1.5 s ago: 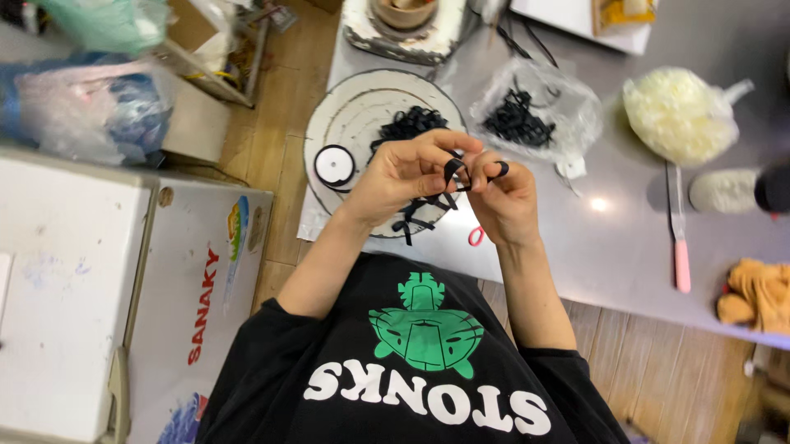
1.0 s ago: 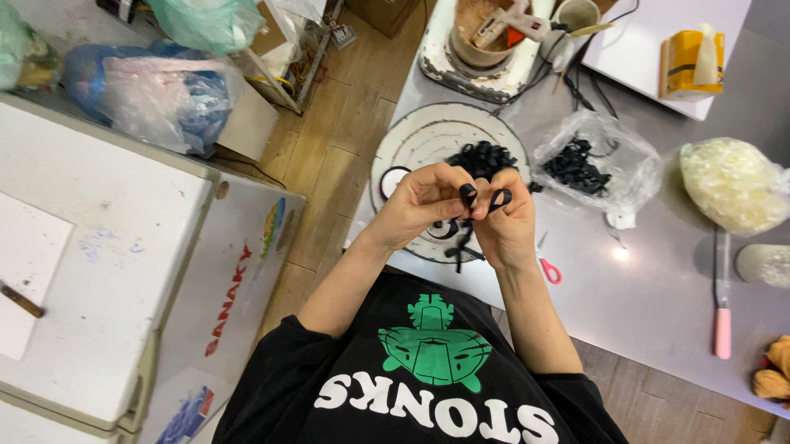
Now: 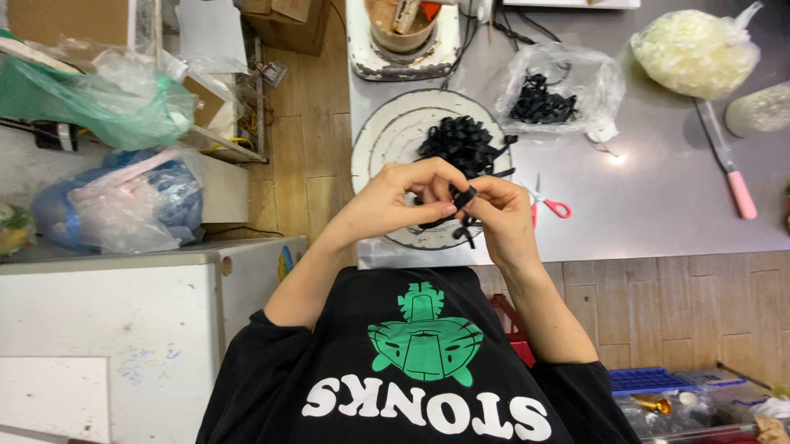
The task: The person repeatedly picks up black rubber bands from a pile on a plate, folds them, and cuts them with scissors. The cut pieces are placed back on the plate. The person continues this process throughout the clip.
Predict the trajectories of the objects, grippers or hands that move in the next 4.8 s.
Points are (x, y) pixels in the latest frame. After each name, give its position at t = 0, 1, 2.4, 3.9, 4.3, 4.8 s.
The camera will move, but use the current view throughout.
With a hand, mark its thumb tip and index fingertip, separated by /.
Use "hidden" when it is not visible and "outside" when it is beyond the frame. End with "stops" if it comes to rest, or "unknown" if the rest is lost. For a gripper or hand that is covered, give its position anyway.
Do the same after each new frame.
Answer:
black ribbon bow: (463, 200) (535, 152) (531, 181) (531, 184) (524, 184) (544, 184)
left hand: (451, 212)/(463, 191) (527, 139)/(518, 114) (540, 194)/(527, 154) (507, 183)/(490, 165) (512, 196)/(490, 175) (504, 203)/(506, 173)
right hand: (466, 199)/(460, 193) (546, 165)/(542, 151) (580, 163)/(583, 157) (558, 166)/(540, 167) (548, 140)/(525, 158) (554, 156)/(572, 150)

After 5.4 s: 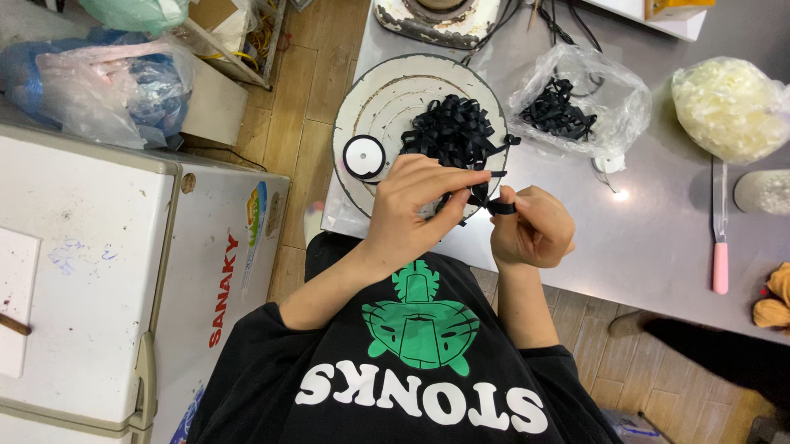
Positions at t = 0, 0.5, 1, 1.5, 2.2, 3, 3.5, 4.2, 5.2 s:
black ribbon bow: (489, 202) (459, 180) (431, 147) (432, 136) (393, 130) (391, 144) (420, 169) (422, 169) (446, 164)
left hand: (466, 193)/(481, 174) (443, 172)/(456, 157) (401, 143)/(400, 130) (398, 129)/(398, 115) (353, 130)/(335, 125) (367, 154)/(335, 128) (395, 193)/(362, 158) (388, 186)/(393, 155) (423, 157)/(415, 140)
right hand: (503, 192)/(526, 200) (465, 173)/(488, 181) (451, 129)/(476, 133) (454, 119)/(476, 127) (419, 112)/(447, 115) (417, 119)/(441, 143) (446, 128)/(469, 127) (440, 158)/(441, 146) (470, 144)/(477, 134)

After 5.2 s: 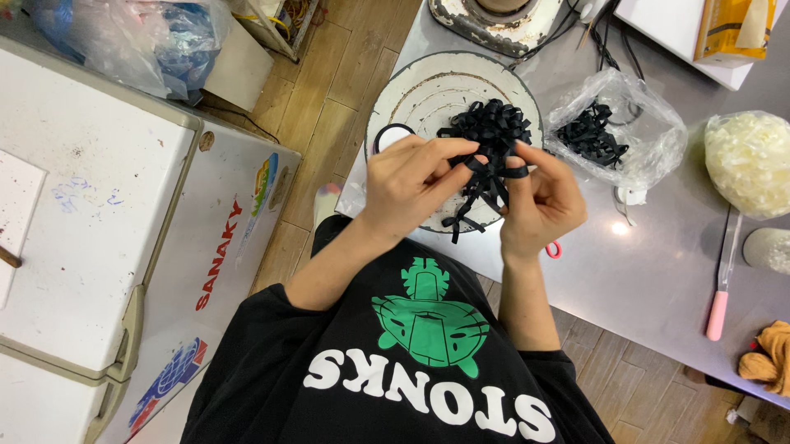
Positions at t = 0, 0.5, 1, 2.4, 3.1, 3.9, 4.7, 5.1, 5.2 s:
black ribbon bow: (491, 173) (497, 179) (510, 179) (515, 177) (498, 187) stops
left hand: (471, 162)/(470, 143) (482, 160)/(469, 165) (495, 184)/(484, 145) (516, 188)/(512, 157) (490, 171)/(494, 164) (489, 170)/(481, 166) (495, 178)/(488, 170) (494, 174)/(480, 162) (494, 173)/(475, 167)
right hand: (516, 156)/(525, 148) (520, 179)/(541, 202) (537, 172)/(557, 193) (527, 170)/(532, 178) (528, 196)/(495, 190) (534, 194)/(510, 185) (518, 182)/(509, 176) (514, 174)/(520, 168) (516, 175)/(532, 177)

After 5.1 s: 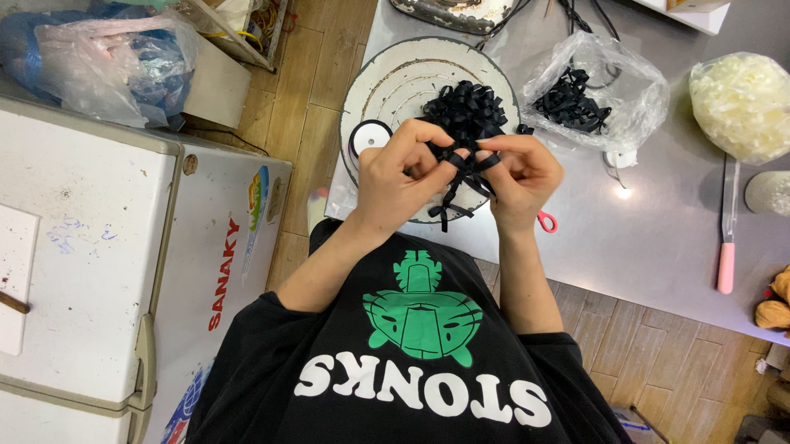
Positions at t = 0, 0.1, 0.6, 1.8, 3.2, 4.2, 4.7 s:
black ribbon bow: (470, 165) (468, 164) (471, 165) (496, 158) (496, 165) (465, 148) (462, 144)
small pink-handled scissors: (544, 220) (544, 220) (544, 220) (544, 220) (544, 220) (523, 215) (537, 216)
left hand: (460, 153)/(444, 143) (458, 152)/(438, 148) (454, 151)/(437, 141) (479, 161)/(463, 120) (486, 179)/(478, 147) (452, 152)/(464, 129) (448, 156)/(460, 120)
right hand: (486, 150)/(491, 143) (488, 150)/(503, 151) (497, 158)/(514, 191) (518, 142)/(540, 167) (507, 153)/(515, 149) (508, 223)/(539, 207) (524, 218)/(531, 206)

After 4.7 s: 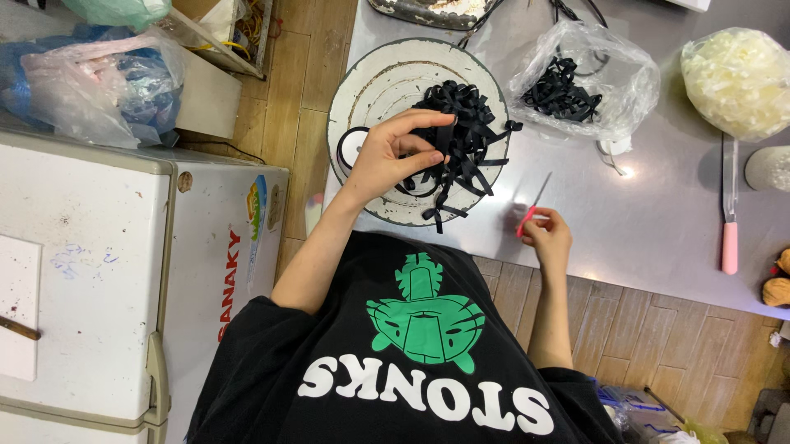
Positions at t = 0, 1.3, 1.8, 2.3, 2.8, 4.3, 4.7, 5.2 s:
black ribbon bow: hidden hidden (430, 192) (466, 191) (453, 198) (488, 172) (472, 174) (449, 198)
small pink-handled scissors: (532, 211) (502, 210) (523, 191) (519, 203) (514, 225) (514, 225) (514, 225) hidden
left hand: (436, 159)/(445, 121) (445, 176)/(453, 136) (442, 192)/(430, 148) (461, 204)/(456, 145) (452, 197)/(454, 147) (456, 175)/(475, 134) (448, 194)/(469, 154) (422, 200)/(427, 188)
right hand: (521, 212)/(528, 199) (490, 216)/(496, 185) (517, 190)/(528, 188) (487, 179)/(489, 178) (517, 196)/(512, 171) (539, 184)/(517, 184) (485, 203)/(479, 202) (480, 223)/(481, 221)

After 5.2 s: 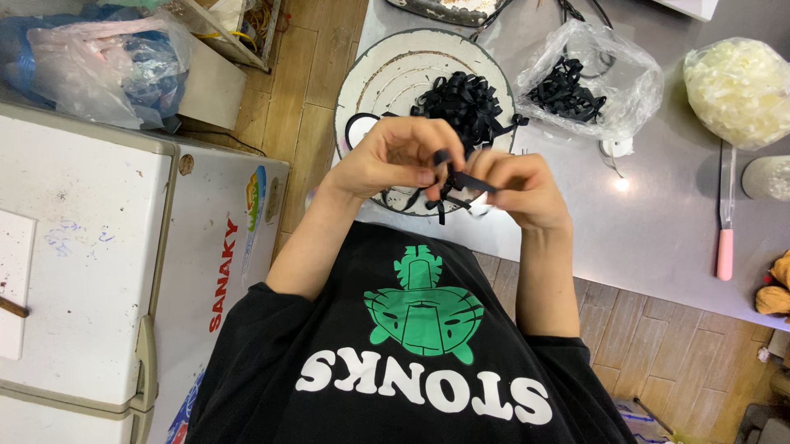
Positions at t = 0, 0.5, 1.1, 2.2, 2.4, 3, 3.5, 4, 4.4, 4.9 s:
black ribbon bow: (457, 178) (474, 184) (489, 154) (474, 161) (471, 167) (471, 176) (482, 166) (484, 160) (489, 161) (488, 151)
left hand: (431, 177)/(436, 164) (435, 194)/(440, 187) (468, 165)/(476, 144) (463, 180)/(478, 151) (456, 180)/(479, 156) (462, 155)/(458, 128) (476, 161)/(480, 155) (468, 139)/(467, 124) (479, 171)/(470, 122) (472, 172)/(468, 120)
right hand: (486, 205)/(487, 204) (536, 177)/(524, 177) (508, 154)/(503, 145) (491, 166)/(477, 158) (478, 181)/(469, 164) (482, 186)/(478, 175) (485, 162)/(501, 159) (495, 164)/(512, 157) (526, 153)/(535, 154) (532, 155)/(539, 131)

